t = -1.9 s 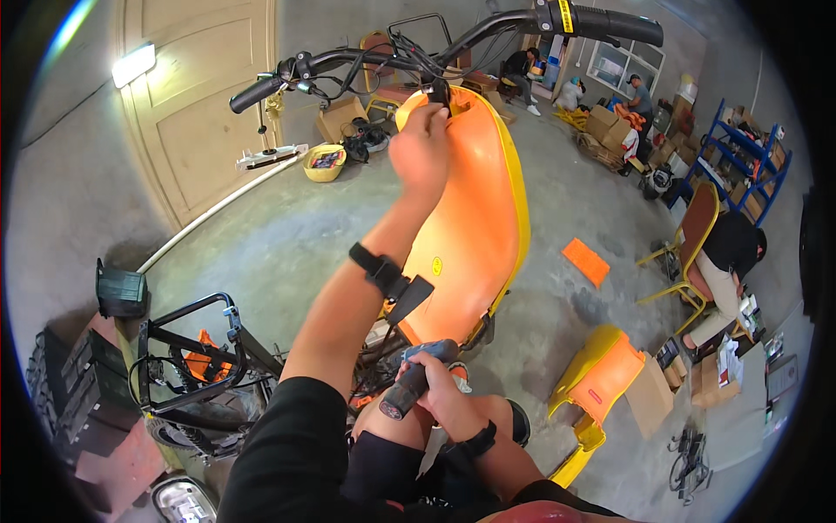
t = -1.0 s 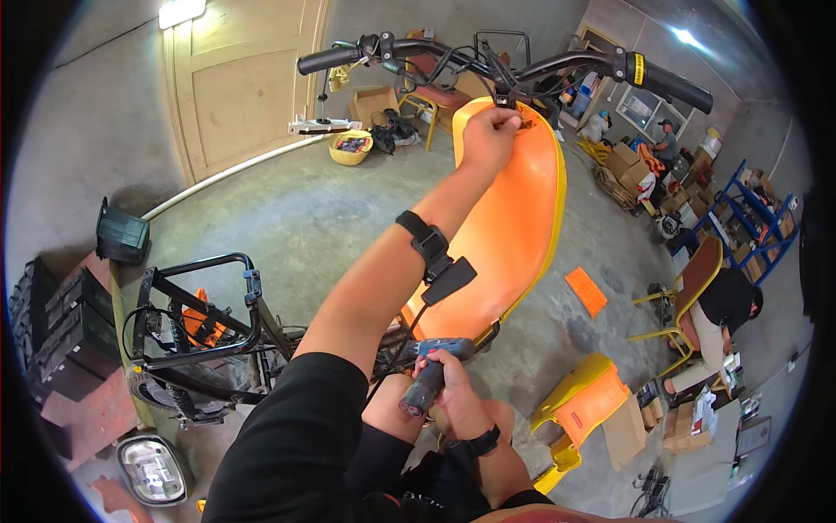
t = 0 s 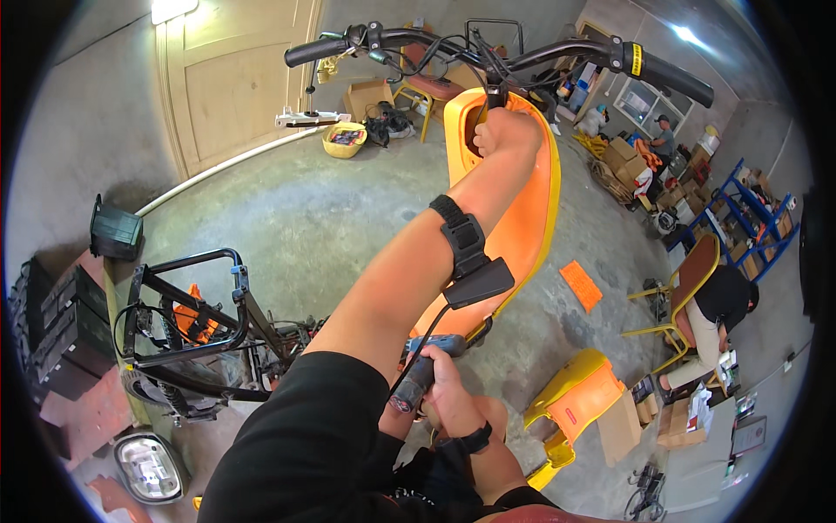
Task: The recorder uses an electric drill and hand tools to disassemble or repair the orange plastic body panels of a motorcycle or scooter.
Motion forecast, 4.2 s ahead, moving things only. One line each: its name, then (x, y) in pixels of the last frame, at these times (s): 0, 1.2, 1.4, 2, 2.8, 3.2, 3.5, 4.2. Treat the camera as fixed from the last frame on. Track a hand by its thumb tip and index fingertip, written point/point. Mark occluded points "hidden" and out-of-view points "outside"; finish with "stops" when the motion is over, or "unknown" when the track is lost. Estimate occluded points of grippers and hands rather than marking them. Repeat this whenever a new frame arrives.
left hand: (522, 114)/(514, 122) (507, 101)/(490, 109) (505, 98)/(491, 106) (514, 101)/(495, 105) (513, 103)/(495, 103) (511, 98)/(491, 101) (513, 102)/(491, 104) (508, 104)/(499, 99)

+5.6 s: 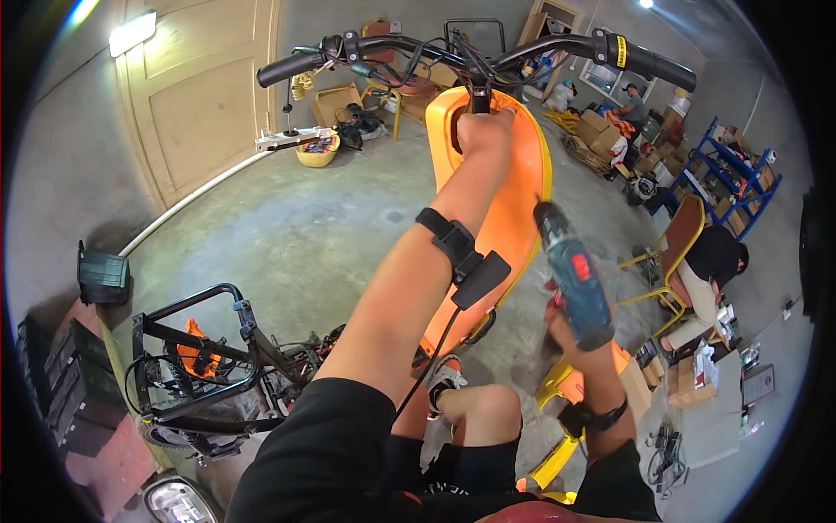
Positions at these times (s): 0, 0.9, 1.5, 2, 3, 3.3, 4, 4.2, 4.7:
blue cordless drill: (577, 281) (613, 345) (608, 352) (591, 300) (442, 144) (437, 139) (444, 133) (443, 130) (452, 126)
left hand: (508, 112)/(501, 123) (511, 113)/(501, 118) (512, 111)/(504, 118) (474, 137)/(473, 145) (396, 159)/(420, 148) (424, 166)/(424, 153) (424, 162)/(425, 140) (425, 162)/(423, 137) (424, 165)/(418, 143)
right hand: (551, 312)/(558, 278) (587, 387)/(593, 351) (585, 391)/(588, 357) (579, 334)/(601, 260) (418, 187)/(494, 139) (414, 173)/(485, 138) (416, 163)/(491, 138) (415, 162)/(491, 139) (416, 156)/(491, 134)

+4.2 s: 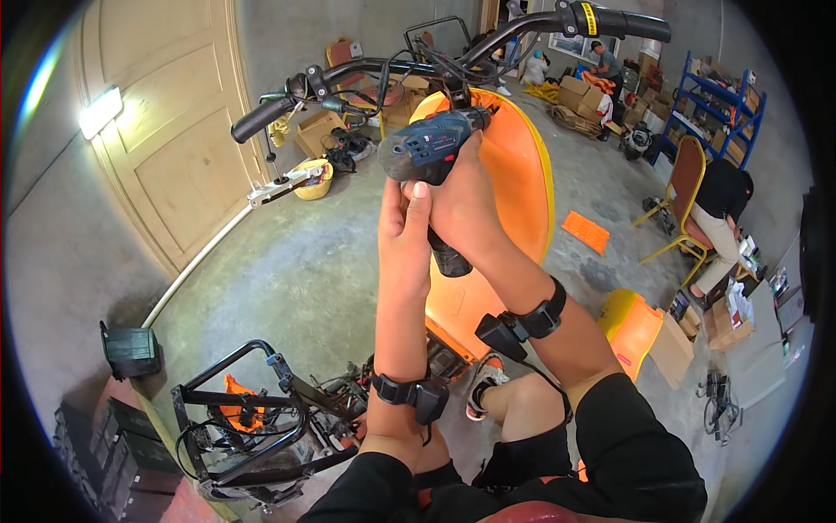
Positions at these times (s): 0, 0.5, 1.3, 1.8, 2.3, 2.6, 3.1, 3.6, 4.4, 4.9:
blue cordless drill: (430, 145) (438, 138) (436, 140) (438, 138) (441, 137) (437, 140) (440, 133) (440, 126) stops
left hand: (420, 184)/(413, 157) (420, 187)/(408, 163) (420, 182)/(416, 161) (421, 183)/(413, 162) (424, 180)/(418, 154) (426, 184)/(421, 158) (417, 184)/(407, 159) (407, 183)/(407, 159) (408, 186)/(433, 173) (407, 186)/(434, 173)
right hand: (411, 184)/(481, 140) (409, 177)/(479, 135) (420, 181)/(487, 133) (419, 180)/(485, 130) (422, 178)/(485, 130) (422, 181)/(486, 131) (421, 174)/(487, 128) (417, 163)/(484, 128) stops

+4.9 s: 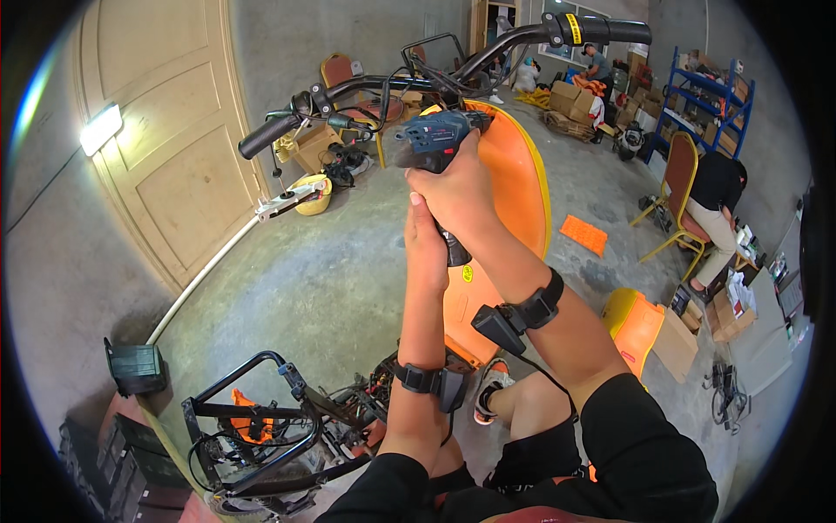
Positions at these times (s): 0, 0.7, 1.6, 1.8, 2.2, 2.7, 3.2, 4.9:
blue cordless drill: (435, 139) (433, 139) (596, 449) (575, 479) (566, 463) (563, 453) (564, 455) (567, 467)
left hand: (409, 197)/(434, 183) (409, 195)/(435, 184) (263, 385)/(252, 370) (247, 394)/(244, 405) (273, 396)/(241, 405) (253, 387)/(229, 415) (372, 400)/(349, 385) (401, 391)/(401, 392)
right hand: (416, 174)/(478, 137) (416, 174)/(479, 137) (596, 471)/(613, 434) (574, 495)/(593, 466) (558, 481)/(581, 457) (556, 469)/(580, 448) (555, 471)/(580, 450) (556, 475)/(582, 463)

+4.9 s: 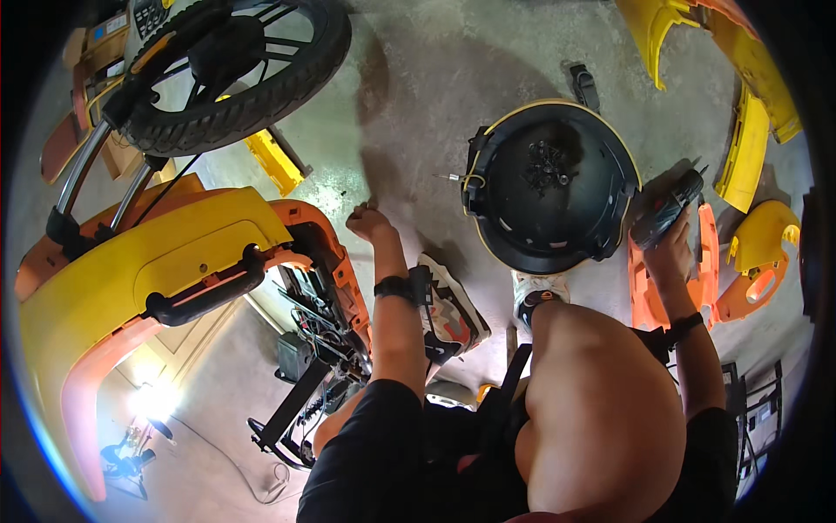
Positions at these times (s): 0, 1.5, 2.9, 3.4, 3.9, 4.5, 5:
blue cordless drill: (666, 209) (657, 180) (320, 421) (331, 418) (345, 414) stops
black scooter handlebar: (128, 460) (128, 460) (128, 460) (128, 460) hidden hidden (129, 513)
left hand: (361, 211)/(362, 213) (372, 344)/(380, 332) (282, 386)/(275, 374) (275, 388)/(265, 378) (267, 425)/(270, 431) (265, 425)/(267, 430) (263, 421)/(264, 428)
right hand: (649, 227)/(690, 205) (639, 214)/(686, 185) (344, 478)/(329, 448) (357, 476)/(325, 449) unknown

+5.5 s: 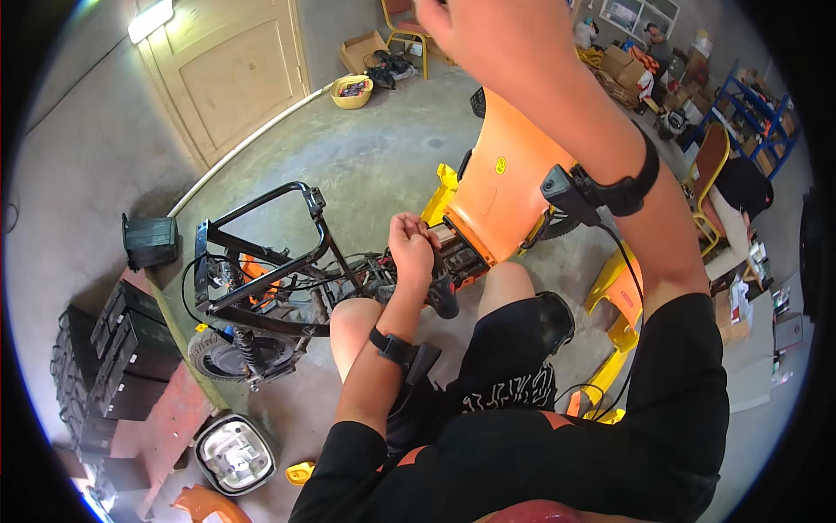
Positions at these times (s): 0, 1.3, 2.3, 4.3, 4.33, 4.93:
blue cordless drill: (443, 295) (429, 345) (464, 336) (407, 335) (407, 322) (462, 211)
left hand: (411, 218)/(418, 220) (361, 283)/(351, 284) (337, 385)/(353, 384) (447, 78)/(457, 84) (446, 78)/(456, 84) (432, 107)/(441, 114)
right hand: outside (433, 379)/(410, 363) (460, 349)/(432, 292) (380, 283)/(439, 275) (376, 260)/(438, 248) (443, 168)/(477, 146)

